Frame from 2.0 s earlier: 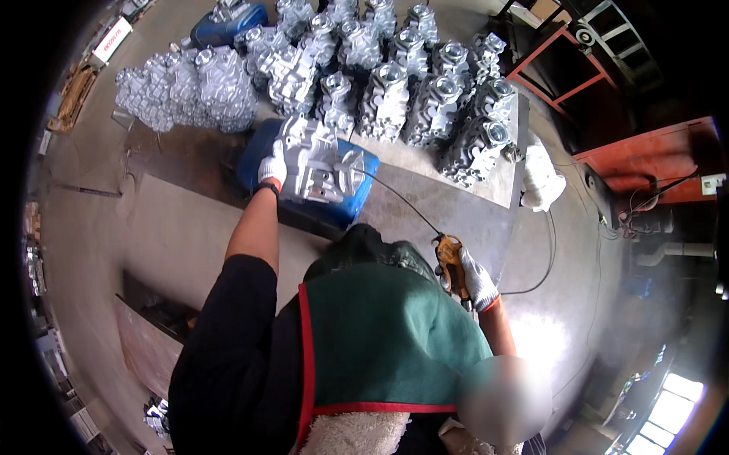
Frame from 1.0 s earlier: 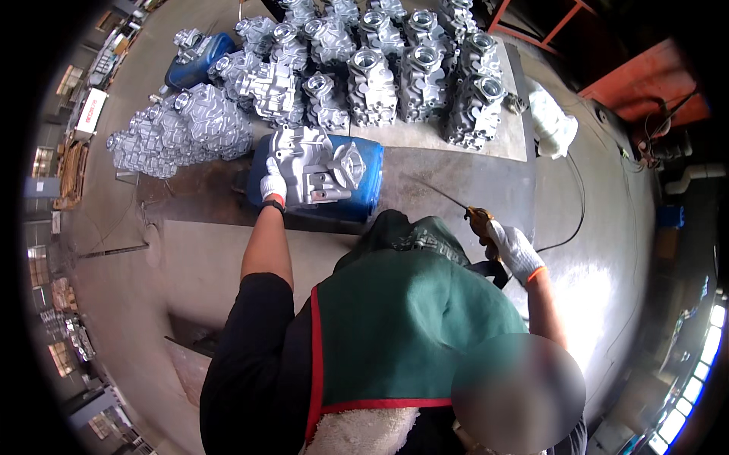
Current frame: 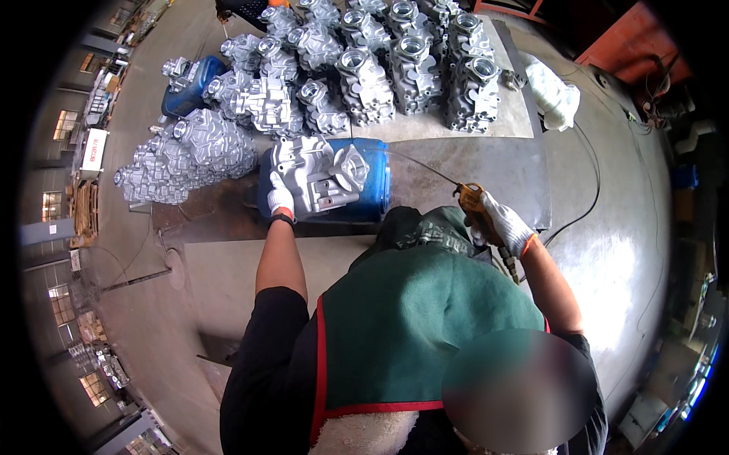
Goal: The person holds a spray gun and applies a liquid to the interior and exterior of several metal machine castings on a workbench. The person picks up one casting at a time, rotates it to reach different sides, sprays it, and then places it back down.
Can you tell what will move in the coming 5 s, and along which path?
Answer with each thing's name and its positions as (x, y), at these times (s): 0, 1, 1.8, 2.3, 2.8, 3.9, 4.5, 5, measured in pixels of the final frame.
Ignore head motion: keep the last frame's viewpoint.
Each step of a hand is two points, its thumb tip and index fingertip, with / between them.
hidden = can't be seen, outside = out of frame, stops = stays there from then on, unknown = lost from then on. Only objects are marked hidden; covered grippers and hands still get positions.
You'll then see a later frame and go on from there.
orange spray gun with long nozzle: (473, 205) (478, 222) (465, 199) (474, 208) (473, 196) (470, 179) (459, 218) (458, 219)
silver metal casting: (317, 176) (317, 175) (319, 174) (317, 176) (331, 171) (324, 149) (328, 156) (330, 160)
left hand: (271, 172)/(284, 192) (273, 170)/(279, 190) (272, 170)/(283, 190) (274, 170)/(283, 191) (293, 166)/(302, 186) (336, 144)/(323, 150) (324, 149)/(310, 151) (332, 148)/(316, 153)
right hand: (483, 190)/(464, 209) (489, 210)/(477, 231) (475, 193)/(464, 214) (480, 205)/(475, 230) (483, 198)/(465, 206) (481, 169)/(461, 187) (469, 207)/(455, 224) (467, 211)/(456, 226)

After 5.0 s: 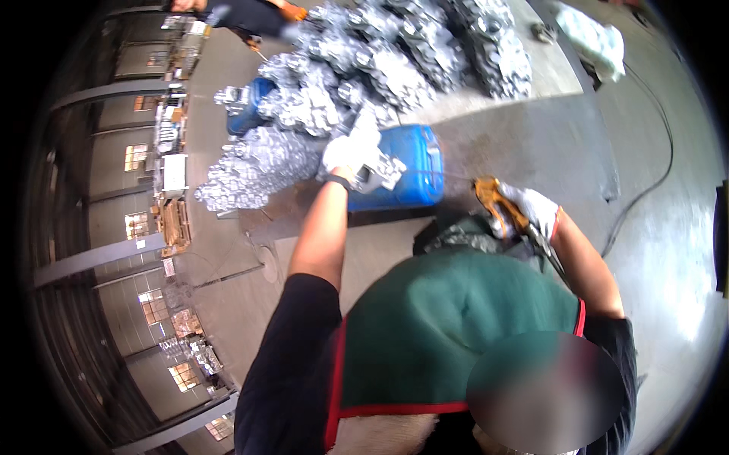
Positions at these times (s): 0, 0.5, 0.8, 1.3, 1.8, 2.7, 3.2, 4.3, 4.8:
orange spray gun with long nozzle: (491, 196) (493, 187) (483, 191) (484, 194) (478, 194) (533, 198) (486, 192) (494, 172) (513, 170)
silver metal casting: (367, 154) (365, 150) (365, 153) (365, 151) (366, 146) (372, 139) (414, 162) (416, 149) (413, 150)
left hand: (365, 143)/(353, 150) (366, 149)/(353, 152) (359, 147)/(350, 152) (362, 150)/(352, 154) (368, 152)/(358, 154) (383, 162)/(378, 164) (411, 197)/(411, 194) (409, 166)/(421, 153) (407, 175)/(412, 164)
right hand: (500, 185)/(489, 204) (502, 179)/(492, 200) (493, 182)/(482, 202) (492, 186)/(487, 209) (486, 185)/(481, 209) (545, 193)/(525, 209) (497, 184)/(482, 205) (499, 179)/(505, 197) (514, 177)/(522, 196)

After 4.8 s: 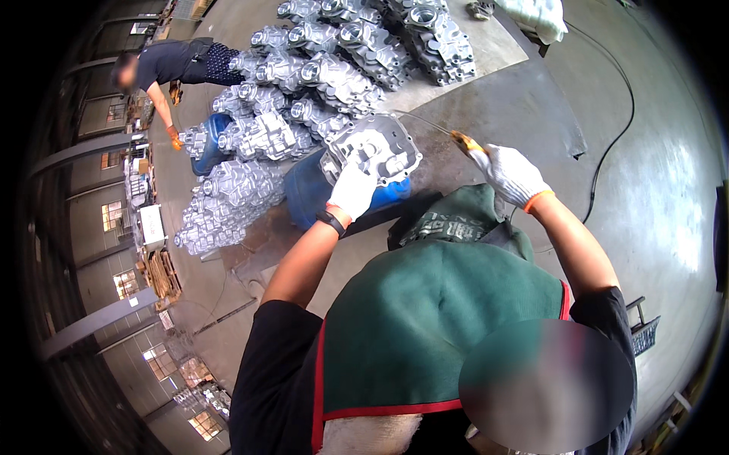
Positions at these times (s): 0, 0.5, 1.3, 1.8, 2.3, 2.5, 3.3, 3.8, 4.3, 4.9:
orange spray gun with long nozzle: (469, 148) (414, 171) (486, 131) (343, 145) (321, 109) (377, 87) (429, 169) (403, 152) (396, 247) (390, 361)
silver metal casting: (371, 152) (366, 156) (340, 167) (314, 171) (307, 164) (321, 170) (319, 201) (316, 224) (431, 363) (465, 386)
left hand: (370, 178)/(373, 167) (370, 190)/(368, 193) (351, 202)/(341, 179) (349, 187)/(333, 190) (331, 163)/(322, 171) (287, 176)/(301, 172) (293, 197)/(300, 191) (326, 229)/(319, 236) (423, 360)/(420, 365) (459, 392)/(464, 388)
right hand: (471, 154)/(485, 171) (418, 176)/(432, 185) (492, 143)/(510, 151) (348, 154)/(372, 146) (320, 110)/(337, 124) (376, 78)/(385, 97) (420, 163)/(450, 185) (396, 152)/(429, 166) (389, 247)/(405, 237) (387, 366)/(402, 350)

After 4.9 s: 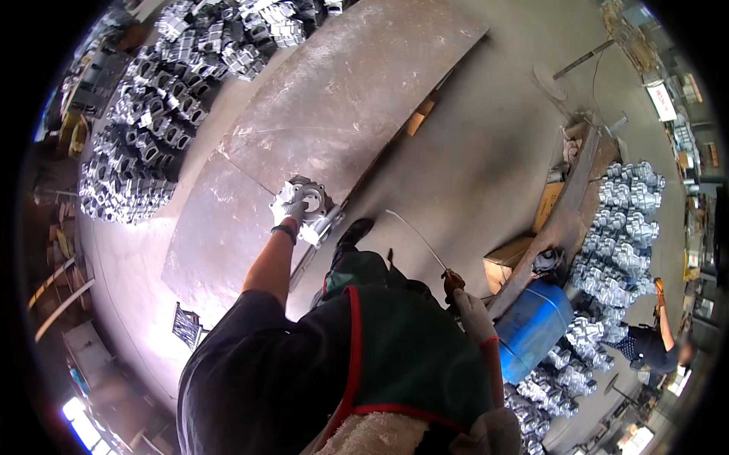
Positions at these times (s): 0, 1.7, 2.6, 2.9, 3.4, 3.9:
orange spray gun with long nozzle: (454, 288) (442, 419) (473, 425) (467, 420) (443, 422) (447, 435)
left hand: (309, 201)/(306, 201) (447, 238)/(447, 235) (473, 249)/(472, 246) (467, 259)/(465, 253) (476, 282)/(472, 280) (510, 311)/(508, 312)
right hand: (459, 293)/(449, 307) (438, 431)/(445, 420) (472, 434)/(478, 421) (465, 428)/(470, 414) (437, 430)/(444, 418) (443, 445)/(451, 433)

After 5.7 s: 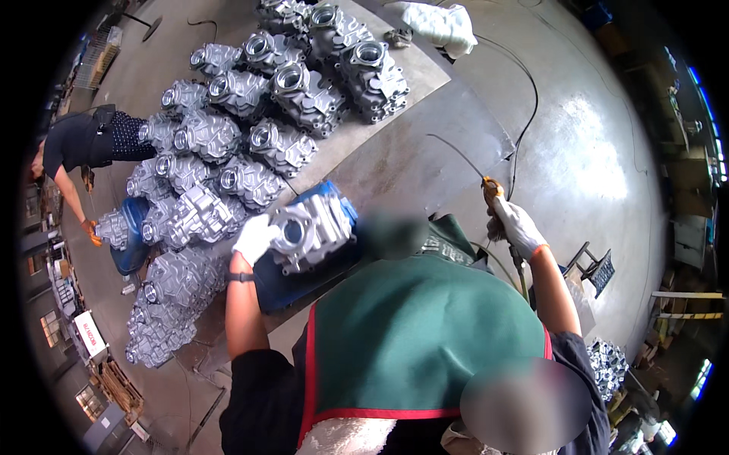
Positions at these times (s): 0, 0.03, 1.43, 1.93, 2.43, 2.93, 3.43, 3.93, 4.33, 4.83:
orange spray gun with long nozzle: (493, 195) (495, 190) (454, 210) (437, 242) (446, 213) (445, 212) (438, 202) (429, 211) (427, 211) (433, 207)
silver metal casting: (309, 233) (312, 236) (303, 256) (306, 251) (312, 247) stops
left hand: (275, 230)/(271, 227) (280, 235)/(275, 233) (315, 243)/(284, 241) (233, 298)/(242, 270) (288, 244)/(271, 240) (294, 248)/(279, 247) (296, 250)/(282, 249) stops
right hand: (498, 197)/(492, 214) (495, 197)/(493, 213) (466, 194)/(448, 218) (456, 246)/(463, 246) (460, 211)/(455, 228) (451, 204)/(450, 226) (445, 189)/(439, 211) (434, 200)/(427, 217) (432, 200)/(427, 217) (439, 197)/(436, 217)

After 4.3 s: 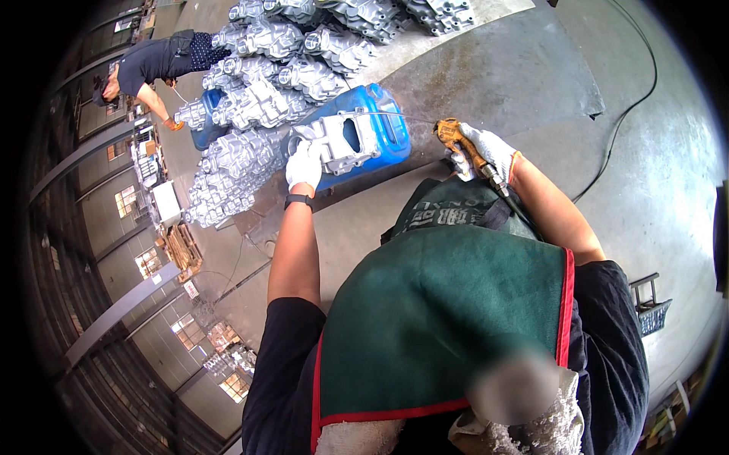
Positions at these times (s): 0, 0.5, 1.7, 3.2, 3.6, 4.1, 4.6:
orange spray gun with long nozzle: (451, 136) (452, 132) (475, 135) (470, 159) (465, 158) (470, 156) (464, 151)
right hand: (461, 125)/(448, 142) (463, 123)/(454, 145) (484, 126)/(473, 147) (480, 144)/(471, 165) (474, 145)/(467, 169) stops

